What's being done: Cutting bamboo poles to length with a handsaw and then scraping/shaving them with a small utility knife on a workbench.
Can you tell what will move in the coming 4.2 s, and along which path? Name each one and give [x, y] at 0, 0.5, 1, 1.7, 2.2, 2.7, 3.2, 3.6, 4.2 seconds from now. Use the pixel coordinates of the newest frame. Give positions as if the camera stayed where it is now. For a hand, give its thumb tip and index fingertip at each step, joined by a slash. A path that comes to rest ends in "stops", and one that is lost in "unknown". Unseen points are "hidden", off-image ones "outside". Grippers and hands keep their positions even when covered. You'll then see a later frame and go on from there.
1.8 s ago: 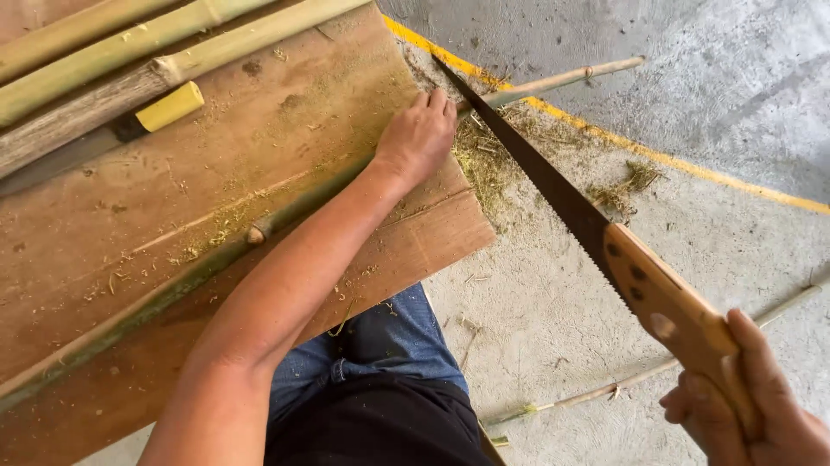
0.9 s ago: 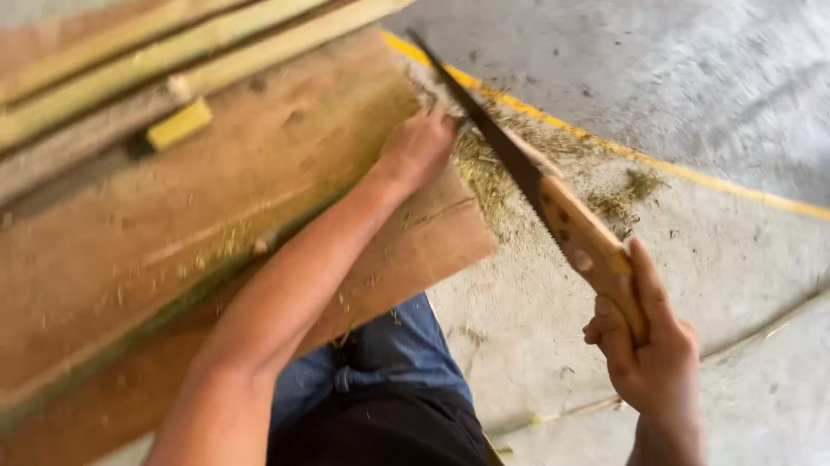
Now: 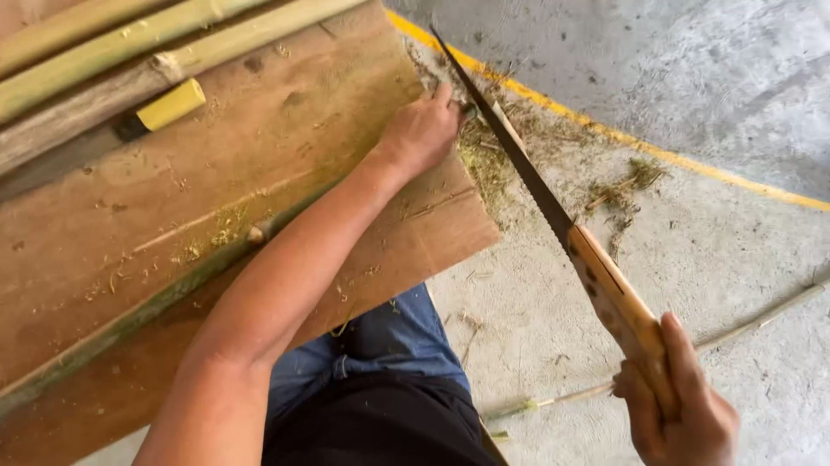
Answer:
handsaw with wooden handle: [568, 236] [561, 265] [548, 283] [548, 242] [569, 262] [555, 241] [557, 240] [574, 210] [560, 229]
green bamboo pole: [169, 296] [170, 299] [169, 314] [172, 290] [166, 288] [166, 285] [166, 288] [161, 284] [153, 282]
left hand: [448, 113]/[445, 117] [462, 124]/[441, 123] [454, 111]/[438, 109] [453, 133]/[442, 133] [464, 121]/[449, 116] [470, 125]/[445, 117] [466, 124]/[443, 115] [468, 124]/[444, 115] [456, 117]/[442, 108]
right hand: [631, 364]/[667, 315] [613, 402]/[648, 367] [589, 410]/[615, 379] [588, 354]/[623, 313] [628, 404]/[671, 363] [602, 370]/[642, 329] [608, 373]/[647, 331] [609, 318]/[651, 279] [608, 355]/[650, 315]

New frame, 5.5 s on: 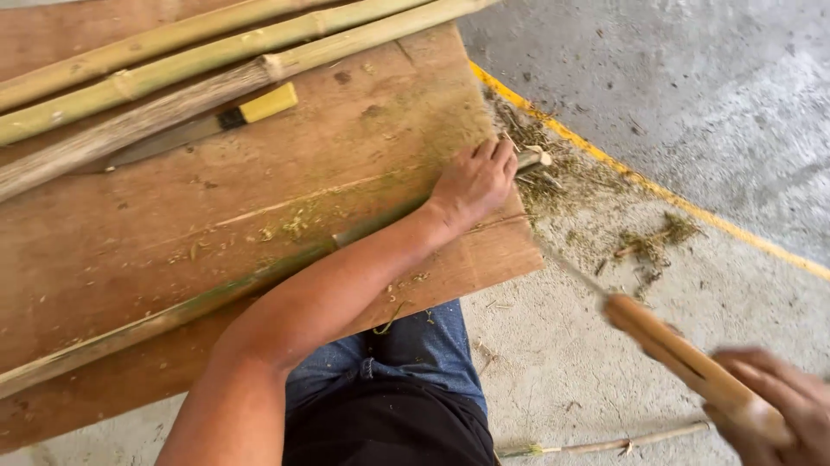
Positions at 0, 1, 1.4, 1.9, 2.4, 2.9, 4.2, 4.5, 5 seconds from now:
handsaw with wooden handle: [610, 300] [272, 159] stops
yellow-handled utility knife: [210, 126] [210, 126] [253, 107] [663, 169] [603, 236] [564, 190] [597, 122] [549, 164] [524, 185]
green bamboo pole: [214, 296] [185, 315] [185, 307] [196, 293] [183, 291] [191, 298] [181, 321] [198, 284] [221, 286]
left hand: [500, 169]/[504, 151] [418, 237]/[426, 197] [420, 232]/[425, 200] [423, 220]/[410, 197] [420, 215]/[404, 209] [422, 218]/[402, 204] [422, 220]/[402, 205] [441, 204]/[427, 186] [398, 210]/[386, 196]
right hand: [723, 412]/[732, 382] [326, 116]/[305, 104] [324, 109]/[298, 86] [646, 220]/[670, 187] [595, 277]/[603, 255] [575, 215]/[566, 201] [612, 147]/[629, 153] [558, 201]/[566, 192] [530, 219]/[535, 193]

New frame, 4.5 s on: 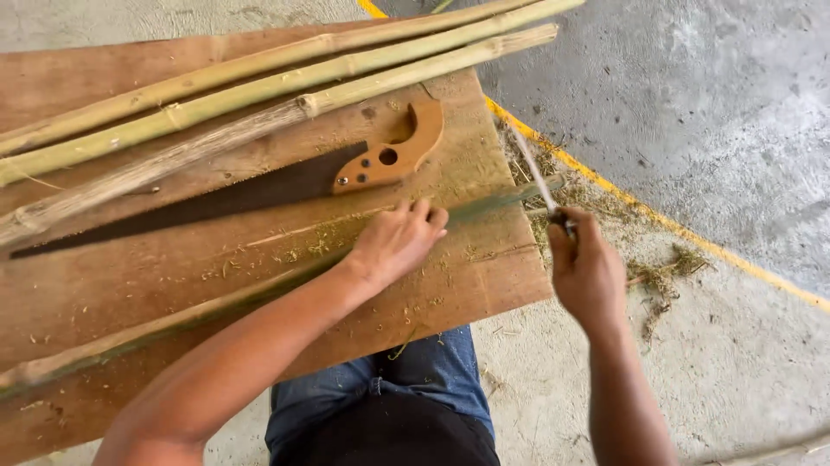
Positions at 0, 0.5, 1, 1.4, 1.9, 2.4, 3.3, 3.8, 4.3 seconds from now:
yellow-handled utility knife: [546, 197] [522, 215] [515, 228] [561, 202] [593, 184] [549, 190] [596, 191] [556, 205] [588, 203]
green bamboo pole: [207, 308] [230, 311] [240, 318] [239, 314] [250, 310] [255, 297] [258, 309] stops
left hand: [443, 231]/[430, 213] [402, 238]/[390, 224] [229, 345]/[205, 314] [232, 336]/[208, 315] [246, 335]/[218, 326] [252, 313]/[220, 309] [258, 324]/[227, 320] [265, 323]/[234, 319] [267, 321]/[234, 316]
right hand: [556, 229]/[564, 220] [529, 246]/[534, 220] [521, 251]/[533, 236] [576, 213]/[576, 218] [562, 207]/[564, 212] [567, 219]/[571, 214] [599, 216]/[598, 218] [577, 234]/[577, 228] [591, 227]/[591, 230]

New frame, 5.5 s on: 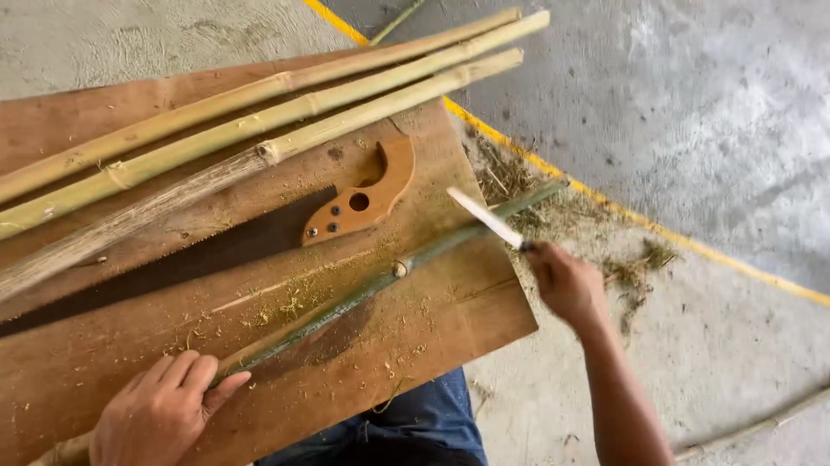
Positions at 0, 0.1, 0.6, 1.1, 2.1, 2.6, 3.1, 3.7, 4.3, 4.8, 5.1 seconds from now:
yellow-handled utility knife: [511, 237] [579, 188] [517, 234] [573, 213] [543, 197] [560, 216] [550, 189] [531, 216] [594, 198] [531, 222] [523, 217]
green bamboo pole: [233, 364] [231, 354] [230, 364] [240, 373] [250, 358] [256, 353] [247, 350] [248, 351] [249, 354] [251, 356] [251, 363]
left hand: [238, 375]/[200, 377] [238, 373]/[199, 373] [233, 384]/[201, 368] [249, 374]/[210, 367] [259, 369]/[228, 367] [255, 372]/[236, 344] [258, 364]/[227, 355] [249, 369]/[230, 363] [248, 363]/[218, 365] [252, 365]/[227, 368] [250, 369]/[228, 368]
right hand: [548, 247]/[550, 257] [579, 224]/[580, 247] [545, 254]/[551, 257] [579, 234]/[583, 246] [555, 225]/[552, 231] [578, 229]/[582, 232] [559, 211]/[561, 229] [541, 241]/[550, 249] [588, 223]/[594, 236] [548, 240]/[554, 246] [546, 238]/[551, 242]

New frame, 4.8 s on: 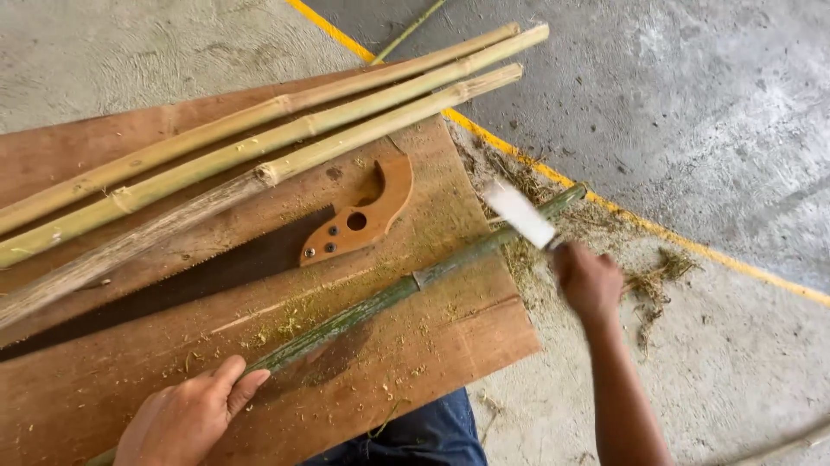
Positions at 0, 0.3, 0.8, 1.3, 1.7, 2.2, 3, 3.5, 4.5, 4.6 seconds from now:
yellow-handled utility knife: [539, 233] [531, 228] [549, 226] [544, 231] [575, 195] [574, 214] [608, 224] [580, 218] [634, 224] [623, 229]
green bamboo pole: [257, 369] [257, 377] [260, 373] [260, 360] [268, 357] [269, 357] [273, 361] [279, 367] [280, 343] [279, 347]
left hand: [257, 378]/[234, 381] [256, 382]/[235, 381] [276, 399]/[243, 370] [246, 383]/[251, 356] [277, 366]/[248, 378] [270, 370]/[245, 371] [285, 372]/[258, 349] [289, 386]/[267, 366] [282, 370]/[267, 336] [283, 370]/[266, 337]
right hand: [557, 252]/[564, 257] [554, 249]/[560, 253] [555, 250]/[563, 259] [564, 246]/[570, 252] [568, 222]/[568, 234] [585, 241]/[583, 248] [617, 245]/[609, 240] [584, 248]/[588, 248] [630, 235]/[627, 244] [621, 243]/[619, 247]

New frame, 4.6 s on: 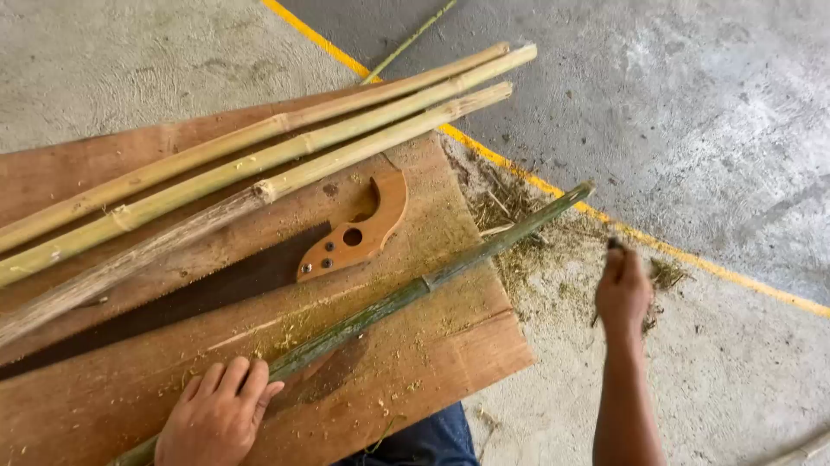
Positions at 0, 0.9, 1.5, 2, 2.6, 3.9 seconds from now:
yellow-handled utility knife: [612, 239] [520, 280] [502, 208] [498, 241] [588, 188] [510, 224]
green bamboo pole: [275, 369] [296, 357] [311, 356] [314, 370] [313, 352] [301, 361]
left hand: [279, 392]/[262, 359] [300, 377]/[289, 350] [316, 381]/[302, 349] [315, 385]/[299, 356] [320, 378]/[304, 352] [291, 397]/[265, 386]
right hand: [611, 253]/[609, 258] [523, 290]/[530, 281] [528, 252]/[521, 233] [529, 261]/[518, 235] [586, 206]/[589, 191] [542, 240]/[539, 238]

